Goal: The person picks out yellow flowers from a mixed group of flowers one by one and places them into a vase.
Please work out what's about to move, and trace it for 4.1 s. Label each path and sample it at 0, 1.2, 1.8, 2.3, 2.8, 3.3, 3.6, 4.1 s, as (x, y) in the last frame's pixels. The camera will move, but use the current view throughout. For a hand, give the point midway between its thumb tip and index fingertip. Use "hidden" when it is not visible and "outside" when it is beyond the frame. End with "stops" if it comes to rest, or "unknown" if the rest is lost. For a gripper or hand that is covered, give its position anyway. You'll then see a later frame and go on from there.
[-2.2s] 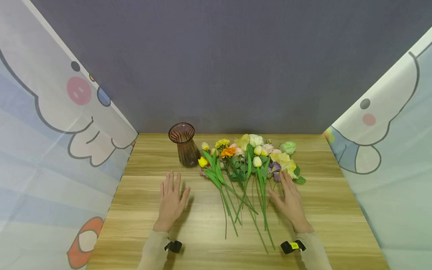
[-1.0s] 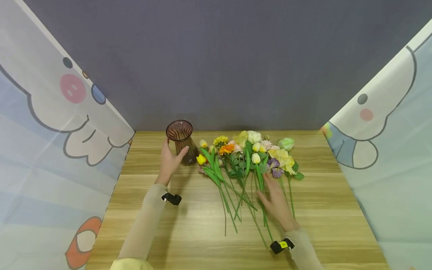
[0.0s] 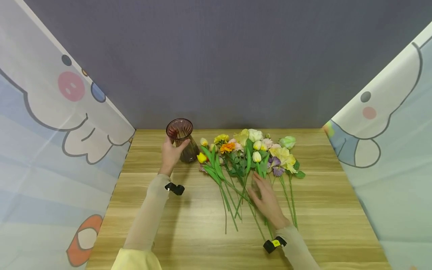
cream yellow tulip: (215, 165) (215, 165) (216, 166) (215, 162) (219, 132) (227, 113) (223, 106) (219, 98)
right hand: (251, 186) (218, 185) (219, 186) (218, 180) (220, 160) (216, 140) (209, 129) (199, 116)

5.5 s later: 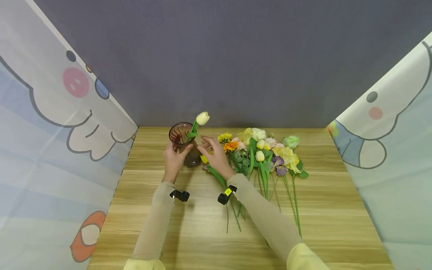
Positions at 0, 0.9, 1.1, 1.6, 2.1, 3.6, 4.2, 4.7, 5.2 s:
bright yellow tulip: (215, 174) (215, 174) (213, 169) (213, 169) (214, 170) (226, 144) (234, 127) (221, 126) (188, 138)
right hand: (197, 142) (209, 166) (209, 167) (210, 169) (211, 170) (226, 135) (253, 121) (232, 124) (200, 139)

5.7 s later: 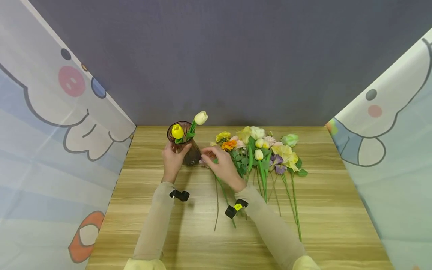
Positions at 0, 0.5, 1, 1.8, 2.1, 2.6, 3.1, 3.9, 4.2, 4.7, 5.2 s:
orange-yellow tulip: (214, 165) (214, 165) (214, 165) (216, 165) (217, 165) (219, 165) (220, 165) (223, 149) (228, 137) (236, 122) (227, 124)
right hand: (200, 155) (208, 165) (212, 170) (216, 174) (216, 175) (217, 176) (219, 174) (223, 152) (228, 139) (235, 122) (227, 123)

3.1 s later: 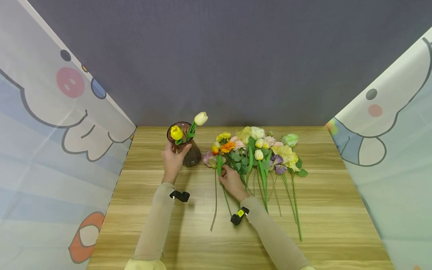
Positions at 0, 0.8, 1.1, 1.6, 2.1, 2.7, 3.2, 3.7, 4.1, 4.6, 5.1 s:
orange-yellow tulip: (219, 165) (222, 149) (227, 137) (234, 123) (226, 124) (220, 125) (186, 131) stops
cream yellow tulip: (217, 145) (217, 145) (217, 145) (217, 145) (217, 145) (217, 145) (217, 145) (217, 145) (217, 145) (217, 145) (223, 162)
right hand: (219, 175) (222, 152) (228, 140) (234, 122) (226, 124) (218, 127) (196, 157) (204, 173) (213, 179) (221, 179) (225, 178)

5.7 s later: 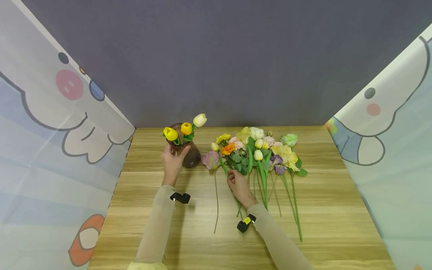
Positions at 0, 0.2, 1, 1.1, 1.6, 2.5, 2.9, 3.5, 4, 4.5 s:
cream yellow tulip: (223, 165) (222, 166) (227, 151) (229, 146) (232, 131) (211, 128) (197, 136) (192, 136) stops
right hand: (227, 178) (228, 176) (227, 165) (227, 160) (222, 140) (200, 134) (189, 138) (201, 158) (216, 172) (231, 176)

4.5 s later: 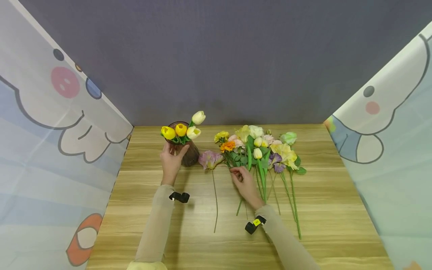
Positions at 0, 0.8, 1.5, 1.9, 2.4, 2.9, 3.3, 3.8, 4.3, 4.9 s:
cream yellow tulip: (261, 171) (261, 171) (261, 170) (263, 163) (260, 153) (260, 140) (260, 129) (250, 120) (214, 116) (198, 127)
right hand: (231, 175) (257, 173) (263, 176) (266, 169) (261, 159) (265, 142) (269, 131) (259, 120) (218, 115) (195, 144)

